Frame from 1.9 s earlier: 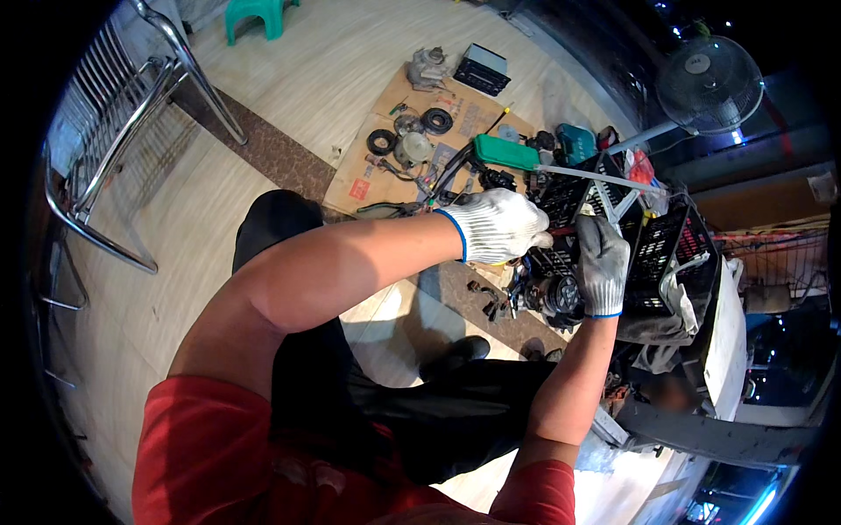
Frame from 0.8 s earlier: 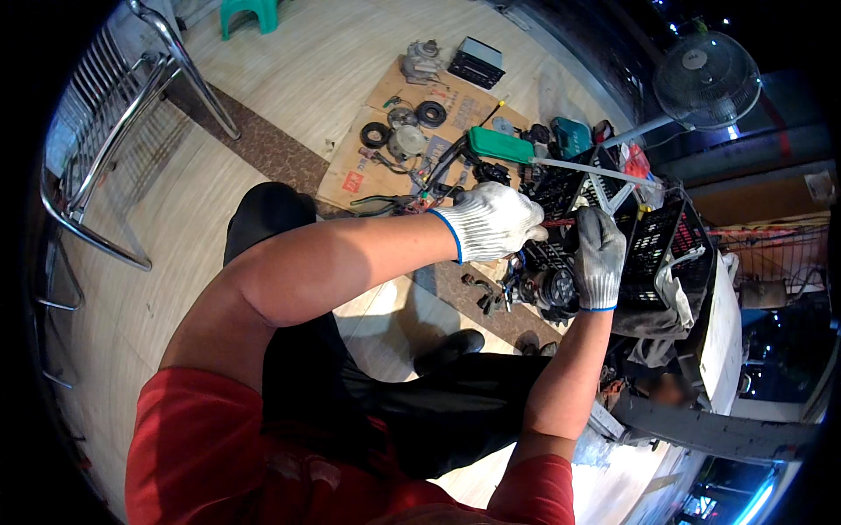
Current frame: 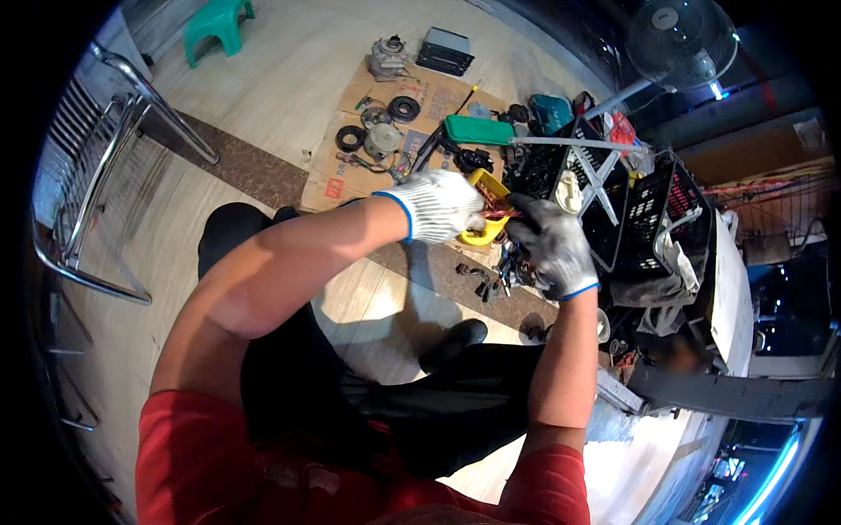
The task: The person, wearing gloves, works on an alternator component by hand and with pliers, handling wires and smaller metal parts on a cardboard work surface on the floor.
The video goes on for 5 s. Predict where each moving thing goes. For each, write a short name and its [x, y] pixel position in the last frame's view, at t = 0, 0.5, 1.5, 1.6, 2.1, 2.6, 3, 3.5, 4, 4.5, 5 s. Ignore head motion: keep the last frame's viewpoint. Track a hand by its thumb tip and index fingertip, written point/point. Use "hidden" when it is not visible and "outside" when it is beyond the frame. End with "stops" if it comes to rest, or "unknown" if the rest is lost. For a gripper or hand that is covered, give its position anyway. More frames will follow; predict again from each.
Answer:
twisted copper wire bundle: [498, 213] [447, 241] [480, 189] [484, 182] [484, 132] [486, 134] [492, 163] [485, 179] [487, 181] [480, 184] [474, 185]
left hand: [479, 222]/[457, 216] [435, 252]/[419, 237] [435, 210]/[440, 174] [463, 162]/[477, 119] [488, 136]/[494, 141] [478, 135]/[470, 137] [488, 167]/[475, 158] [481, 180]/[466, 175] [480, 185]/[471, 175] [471, 180]/[460, 172] [466, 179]/[454, 174]
right hand: [509, 225]/[515, 198] [480, 253]/[486, 254] [463, 236]/[476, 243] [488, 204]/[494, 219] [470, 168]/[460, 169] [517, 167]/[522, 167] [529, 175]/[546, 152] [513, 190]/[520, 164] [504, 194]/[506, 180] [500, 194]/[505, 185] [480, 206]/[475, 196]

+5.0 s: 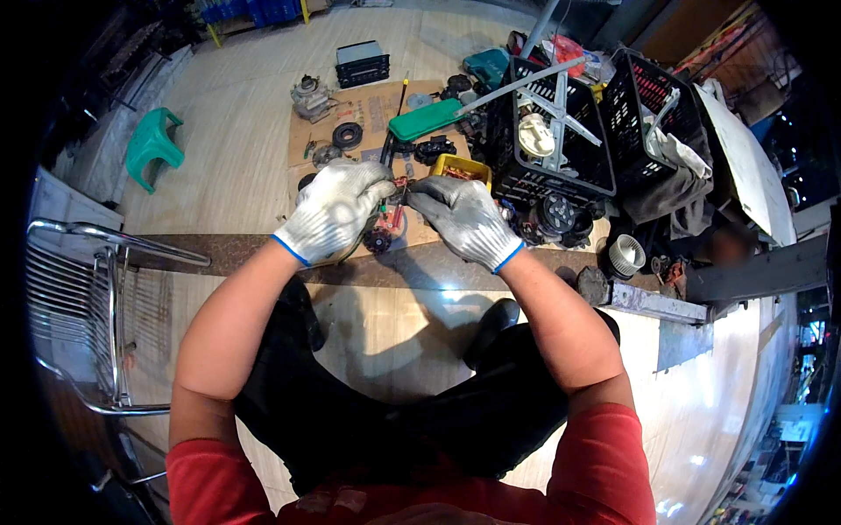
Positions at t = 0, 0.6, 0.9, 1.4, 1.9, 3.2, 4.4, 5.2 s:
twisted copper wire bundle: [402, 188] [394, 230] [395, 218] [395, 197] [402, 214] [418, 193] stops
left hand: [390, 187]/[382, 187] [382, 236]/[371, 229] [377, 247]/[379, 242] [386, 208]/[385, 197] [389, 221]/[389, 238] [397, 215]/[386, 208] [413, 213]/[403, 215] [413, 210]/[409, 209]
right hand: [415, 206]/[410, 197] [414, 231]/[412, 228] [402, 236]/[398, 230] [400, 216]/[393, 211] [414, 221]/[406, 214] [429, 183]/[422, 202] [430, 177]/[425, 188] [429, 177]/[426, 182]

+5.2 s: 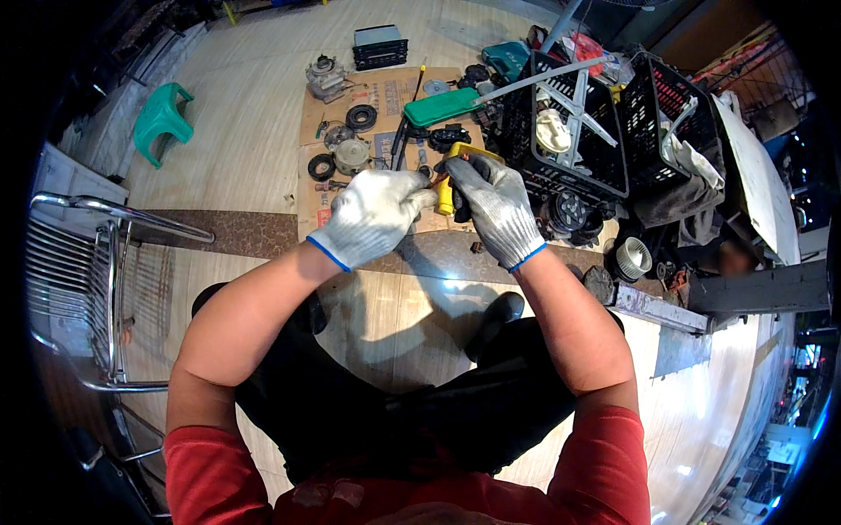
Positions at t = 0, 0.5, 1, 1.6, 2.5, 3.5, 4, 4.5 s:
left hand: [430, 196]/[425, 194] [433, 202]/[424, 223] [431, 213]/[431, 232] [434, 205]/[420, 204] [434, 199]/[436, 207] [433, 201]/[431, 200] [436, 204]/[427, 192] [428, 189]/[420, 188]
right hand: [449, 163]/[444, 168] [448, 167]/[441, 174] [449, 186]/[441, 183] [453, 189]/[445, 178] [452, 168]/[443, 179] [452, 177]/[442, 175] [453, 173]/[447, 174] [447, 186]/[437, 177]

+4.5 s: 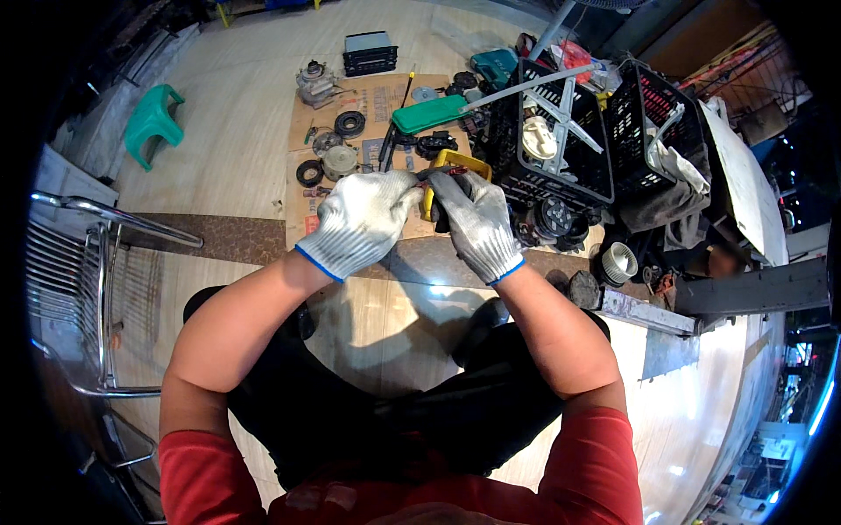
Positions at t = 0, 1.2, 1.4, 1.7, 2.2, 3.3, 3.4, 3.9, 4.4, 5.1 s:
twisted copper wire bundle: [427, 182] [424, 194] [424, 191] [433, 189] [432, 186] [431, 188] [426, 189] [420, 192] [416, 198] [424, 161]
left hand: [417, 196]/[408, 195] [422, 212]/[415, 208] [408, 202]/[409, 189] [426, 222]/[417, 216] [414, 217]/[413, 209] [418, 216]/[404, 206] [420, 211]/[413, 212] [413, 213]/[396, 205] [412, 217]/[399, 198] [395, 180]/[394, 161]
right hand: [435, 193]/[426, 184] [433, 189]/[427, 185] [435, 184]/[428, 183] [447, 173]/[436, 177] [447, 163]/[434, 177] [443, 174]/[434, 185] [437, 174]/[427, 186] [427, 184]/[430, 184] [430, 213]/[435, 209] [432, 198]/[437, 185]

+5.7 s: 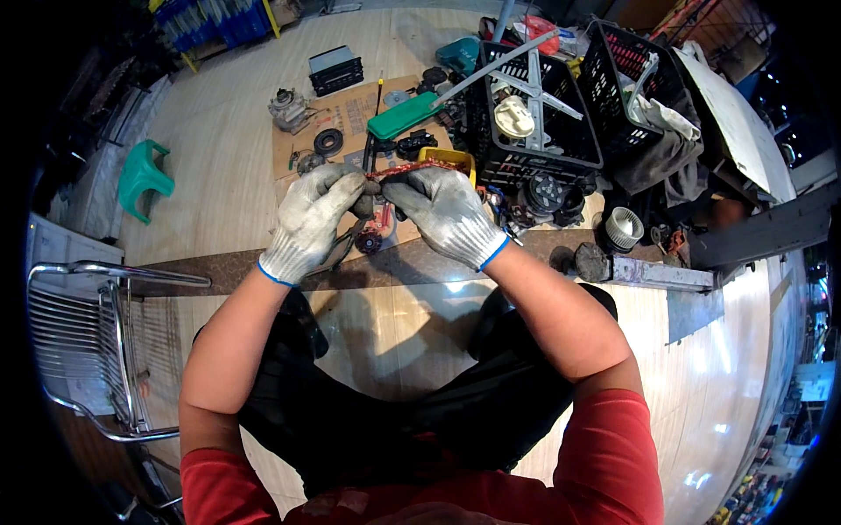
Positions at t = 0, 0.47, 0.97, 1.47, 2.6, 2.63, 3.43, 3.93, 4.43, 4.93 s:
twisted copper wire bundle: [405, 168] [402, 218] [377, 192] [370, 151] [391, 194] [390, 193] [394, 215] [409, 200] [389, 196] [396, 169]
left hand: [358, 178]/[368, 187] [363, 219]/[358, 220] [354, 199]/[344, 195] [336, 159]/[332, 169] [375, 201]/[373, 209] [374, 199]/[375, 211] [385, 218]/[375, 213] [383, 199]/[376, 219] [372, 194]/[370, 197] [359, 194]/[360, 175]
right hand: [392, 203]/[389, 193] [411, 209]/[395, 191] [405, 200]/[412, 188] [381, 195]/[388, 175] [399, 211]/[410, 194] [399, 209]/[412, 193] [407, 223]/[416, 211] [421, 189]/[423, 181] [406, 200]/[425, 192] [424, 155]/[436, 146]

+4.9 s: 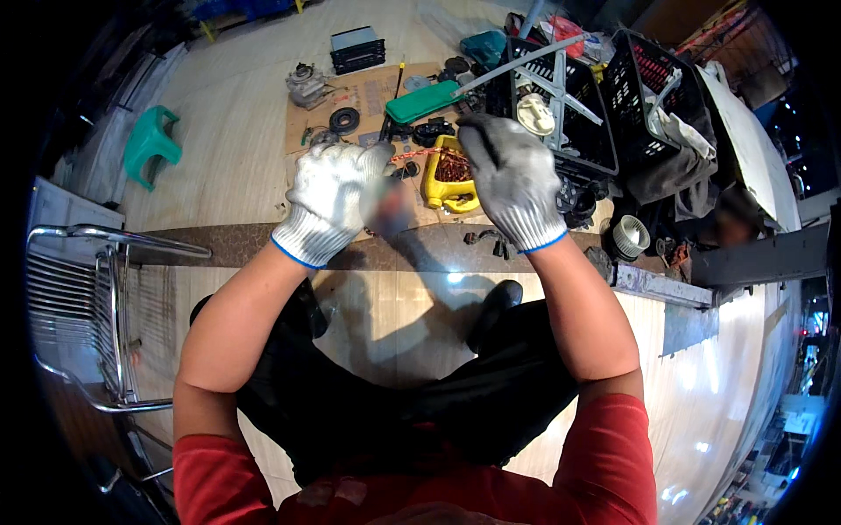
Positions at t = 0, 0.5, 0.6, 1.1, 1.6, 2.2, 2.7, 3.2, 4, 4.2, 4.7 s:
twisted copper wire bundle: [420, 152] [417, 136] [419, 137] [418, 183] [398, 180] [399, 155] [404, 210] [383, 179] [395, 161] [410, 192] [377, 185]
left hand: [380, 173]/[383, 154] [387, 156]/[377, 145] [387, 156]/[378, 147] [376, 181]/[370, 179] [360, 187]/[356, 180] [366, 160]/[356, 159] [365, 197]/[360, 193] [349, 194]/[344, 183] [359, 165]/[350, 166] [362, 184]/[356, 178] [351, 193]/[337, 190]
right hand: [454, 141]/[467, 133] [411, 182]/[405, 176] [408, 184]/[402, 177] [401, 192]/[398, 173] [413, 190]/[418, 171] [390, 210]/[388, 203] [411, 193]/[397, 183] [407, 189]/[411, 182] [382, 202]/[376, 196] [391, 199]/[384, 187] [416, 188]/[402, 171]

